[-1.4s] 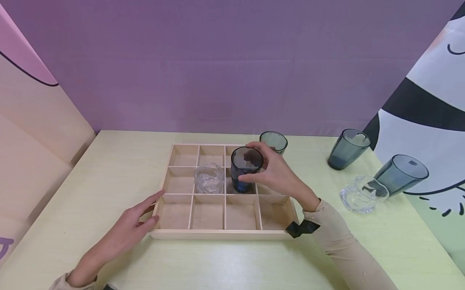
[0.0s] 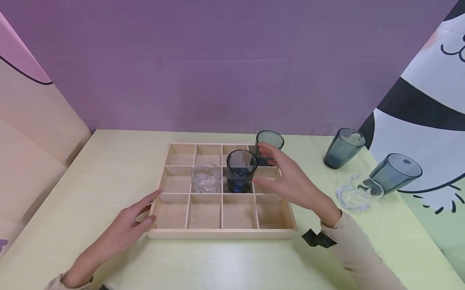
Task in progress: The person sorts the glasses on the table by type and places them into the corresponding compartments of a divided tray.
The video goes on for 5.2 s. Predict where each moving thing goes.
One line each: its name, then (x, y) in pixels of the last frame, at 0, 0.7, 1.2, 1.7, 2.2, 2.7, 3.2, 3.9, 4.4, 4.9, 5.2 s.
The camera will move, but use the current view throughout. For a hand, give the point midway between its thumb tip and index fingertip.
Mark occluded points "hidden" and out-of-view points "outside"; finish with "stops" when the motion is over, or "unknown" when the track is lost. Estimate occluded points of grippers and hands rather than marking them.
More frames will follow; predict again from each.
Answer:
right hand: (264, 161) (294, 166) (315, 177) (335, 180) (362, 175) (364, 181) (369, 181) (364, 186) stops

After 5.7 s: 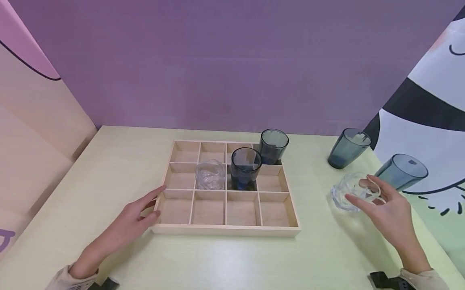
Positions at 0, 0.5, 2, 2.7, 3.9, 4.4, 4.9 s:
clear glass mug with handle: (352, 193) (341, 184) (305, 163) (283, 166) (273, 173) stops
right hand: (363, 182) (350, 176) (313, 156) (291, 158) (281, 167) (279, 168) (277, 171)

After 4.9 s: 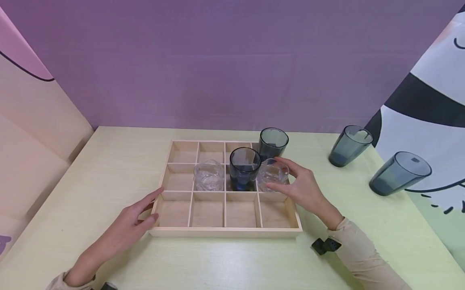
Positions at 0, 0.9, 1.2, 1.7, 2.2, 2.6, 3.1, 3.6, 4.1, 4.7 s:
right hand: (277, 170) (279, 173) (280, 173) (302, 158) (330, 135) (344, 130) (356, 131) stops

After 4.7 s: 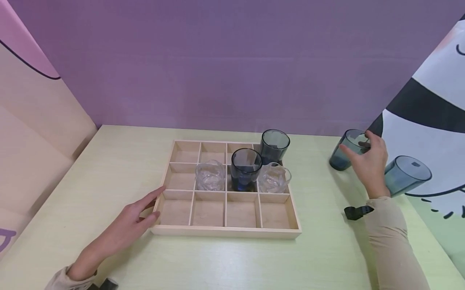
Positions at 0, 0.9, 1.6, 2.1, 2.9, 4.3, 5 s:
dark blue-gray glass tumbler: (349, 150) (344, 143) (332, 151) (328, 152) (328, 152) (294, 171) (264, 191)
right hand: (358, 137) (352, 131) (338, 140) (332, 140) (331, 142) (297, 164) (267, 183)

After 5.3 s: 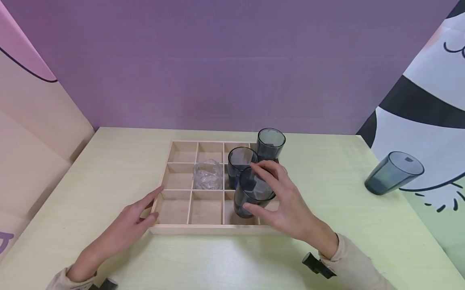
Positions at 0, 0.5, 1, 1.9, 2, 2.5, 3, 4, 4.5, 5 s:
dark blue-gray glass tumbler: (253, 191) (245, 200) stops
right hand: (257, 184) (247, 193) (246, 193) (245, 195) (245, 195) (244, 195) (249, 190) (309, 150) (346, 139) (371, 137)

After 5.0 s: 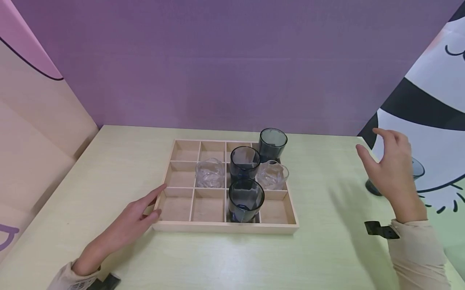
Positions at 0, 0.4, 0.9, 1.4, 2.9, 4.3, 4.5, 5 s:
dark blue-gray glass tumbler: (393, 175) (393, 175) (393, 175) (393, 175) (394, 174) (370, 162) (368, 162) (357, 160)
right hand: (372, 138) (385, 141) (398, 147) (400, 153) (395, 156) (375, 144) (372, 143) (358, 144)

